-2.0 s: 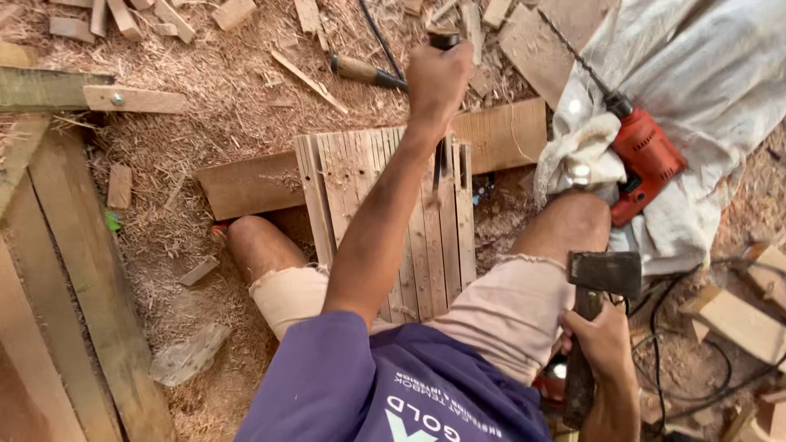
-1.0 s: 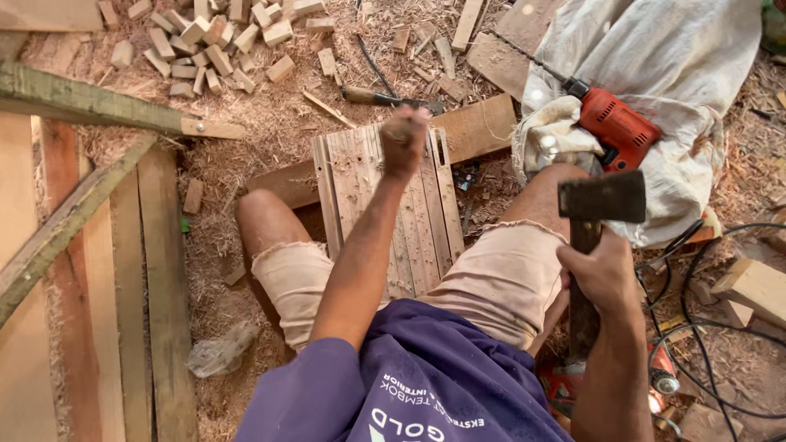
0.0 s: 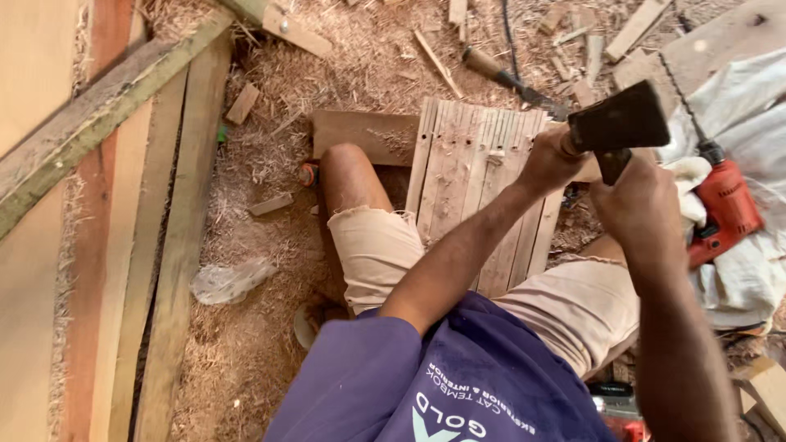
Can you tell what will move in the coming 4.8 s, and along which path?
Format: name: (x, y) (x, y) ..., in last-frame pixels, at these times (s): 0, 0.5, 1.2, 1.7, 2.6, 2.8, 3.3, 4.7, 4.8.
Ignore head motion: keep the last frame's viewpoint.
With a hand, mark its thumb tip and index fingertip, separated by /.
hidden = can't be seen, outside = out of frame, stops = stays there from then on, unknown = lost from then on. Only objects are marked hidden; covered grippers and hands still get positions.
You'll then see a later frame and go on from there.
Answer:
narrow chisel with wooden handle: (565, 146) (566, 175) (539, 231) (563, 139) (576, 145) (589, 136) (587, 94) (573, 109) (573, 106)
hatchet with wooden handle: (618, 162) (663, 263) (626, 308) (627, 306) (644, 177) outside (763, 118) (706, 101) (708, 100)
left hand: (613, 142)/(606, 140) (606, 145)/(591, 160) (574, 234)/(549, 241) (594, 128)/(579, 144) (623, 135)/(615, 140) (627, 125)/(614, 137) (640, 44)/(631, 63) (617, 59)/(602, 77) (616, 63)/(604, 76)
right hand: (602, 177)/(629, 165) (626, 264)/(637, 260) (598, 303)/(601, 313) (602, 305)/(603, 316) (618, 197)/(650, 178) (726, 175)/(727, 174) (708, 125)/(726, 120) (678, 81)/(684, 66) (679, 56)/(685, 43)

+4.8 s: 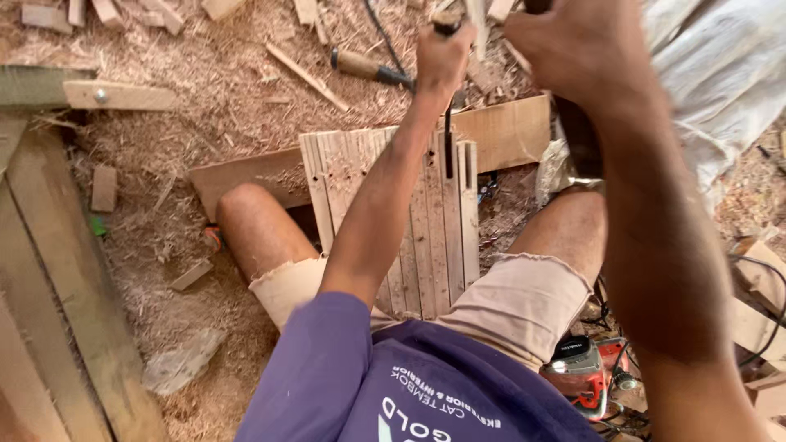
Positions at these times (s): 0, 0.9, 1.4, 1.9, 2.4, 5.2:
narrow chisel with wooden handle: (447, 83) (449, 122) (444, 99) (408, 65) (419, 71) hidden
hatchet with wooden handle: (562, 86) (492, 74) (604, 139) (571, 271) (564, 264) (605, 280)
left hand: (478, 24)/(469, 43) (468, 60)/(470, 66) (472, 39)/(470, 57) (442, 30)/(445, 45) (442, 44)/(444, 61) (484, 79)/(491, 65)
right hand: (520, 40)/(526, 19) (500, 93)/(508, 67) (570, 162)/(579, 148) (546, 273)/(553, 274) (540, 269)/(546, 267) (578, 270)/(586, 273)

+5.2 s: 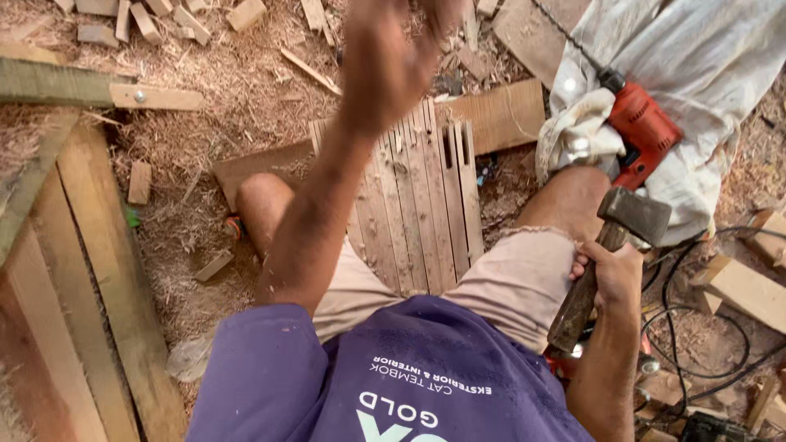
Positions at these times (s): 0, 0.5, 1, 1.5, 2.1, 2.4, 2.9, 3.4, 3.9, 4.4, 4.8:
narrow chisel with wooden handle: hidden (458, 202) (451, 196) (453, 190) (452, 188) (452, 196) (452, 190) (452, 198) (453, 191) (452, 183) (451, 165)
hatchet with wooden handle: (608, 252) (596, 280) (591, 284) (535, 326) (541, 321) (539, 308) (528, 314) (531, 304) (519, 277) (519, 270) (517, 241)
left hand: (455, 39)/(458, 22) (479, 236)/(473, 218) (470, 223)/(466, 209) (475, 214)/(469, 203) (471, 209)/(470, 202) (478, 228)/(470, 208) (476, 220)/(469, 204) (473, 222)/(468, 206) (475, 219)/(468, 201) (475, 205)/(469, 191) (472, 198)/(468, 182)
right hand: (580, 244)/(589, 247) (564, 278)/(578, 269) (558, 286)/(571, 275) (517, 300)/(513, 294) (528, 312)/(517, 296) (528, 299)/(519, 284) (514, 305)/(504, 291) (518, 296)/(507, 281) (507, 268)/(508, 258) (503, 251)/(508, 245) (502, 238)/(509, 232)

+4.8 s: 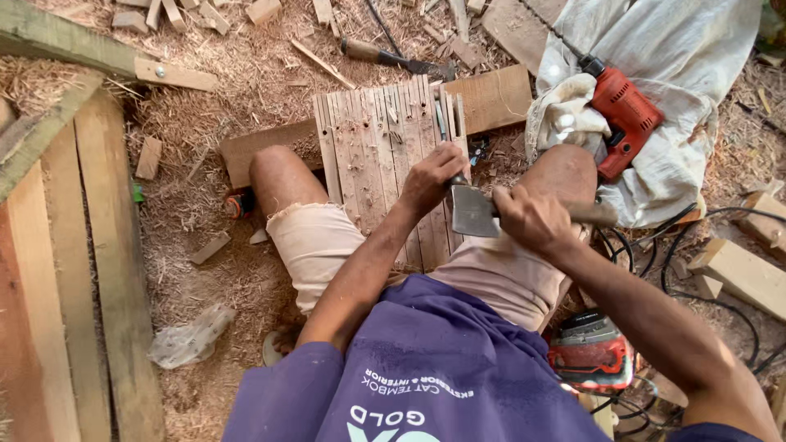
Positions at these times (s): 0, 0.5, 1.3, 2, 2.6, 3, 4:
narrow chisel with wooden handle: (447, 147) (451, 135) (445, 150) (446, 152) (445, 137) (445, 130) (447, 137)
hatchet with wooden handle: (510, 211) (510, 259) (507, 244) (509, 223) (513, 245) (501, 192) (526, 228)
left hand: (467, 179)/(463, 163) (480, 169)/(471, 157) (465, 179)/(462, 169) (466, 175)/(463, 170) (462, 156)/(460, 156) (462, 159)/(461, 151) (455, 161)/(462, 153)
right hand: (495, 207)/(502, 203) (497, 241)/(494, 229) (494, 238)/(492, 226) (494, 206)/(497, 207) (489, 195)/(490, 195) (494, 191)/(492, 186) (506, 221)/(517, 216)

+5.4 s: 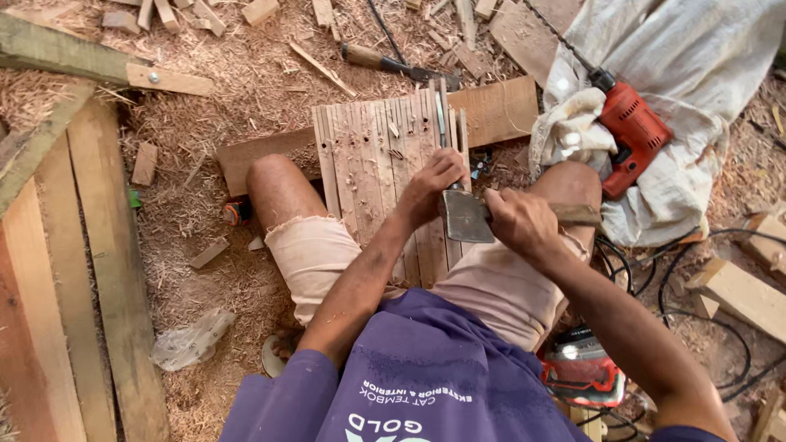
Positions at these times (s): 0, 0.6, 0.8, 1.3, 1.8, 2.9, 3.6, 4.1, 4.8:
narrow chisel with wooden handle: (445, 150) (445, 133) (452, 149) (446, 156) (446, 150) (445, 136) (445, 124) (437, 92) (299, 3)
hatchet with wooden handle: (504, 215) (505, 262) (514, 244) (507, 247) (499, 238) (507, 238) (504, 209) (504, 180) (473, 46)
left hand: (462, 179)/(461, 174) (467, 165)/(461, 158) (472, 175)/(464, 171) (462, 181)/(460, 181) (462, 173)/(458, 170) (463, 156)/(458, 161) (469, 150)/(460, 153) (455, 90)/(450, 96) outside
right hand: (496, 215)/(492, 208) (490, 234)/(491, 226) (498, 227)/(501, 219) (494, 225)/(497, 226) (485, 218)/(488, 215) (490, 203)/(489, 202) (489, 191)/(488, 188) (492, 174)/(499, 149) (466, 70)/(473, 61)

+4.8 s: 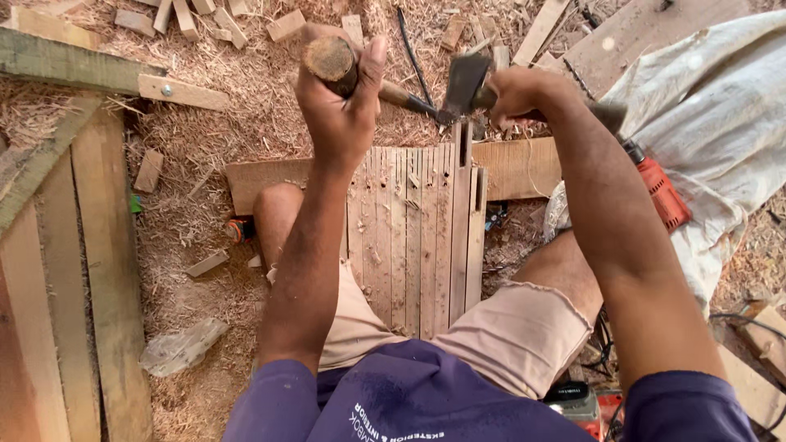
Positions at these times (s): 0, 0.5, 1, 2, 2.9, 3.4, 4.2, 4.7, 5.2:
narrow chisel with wooden handle: (338, 76) (392, 70) (457, 102) (481, 146) (466, 97) (467, 108) (468, 128) (467, 137) (468, 135)
hatchet with wooden handle: (504, 96) (502, 119) (513, 139) (698, 181) (575, 103) (605, 130) (510, 66) (522, 81) (541, 121)
slotted wooden slat: (459, 221) (459, 231) (462, 245) stops
left hand: (375, 50)/(362, 54) (429, 49)/(419, 59) (492, 85)/(482, 94) (512, 132)/(502, 145) (499, 36)/(495, 47) (494, 47)/(488, 65) (491, 72)/(489, 90) (491, 80)/(490, 97) (488, 90)/(488, 106)
right hand: (493, 120)/(502, 110) (496, 130)/(503, 123) (507, 166)/(511, 156) (610, 172)/(627, 177) (541, 84)/(541, 50) (528, 72)/(537, 62) (515, 86)/(523, 69) (524, 101)/(532, 87) (524, 148)/(527, 127)

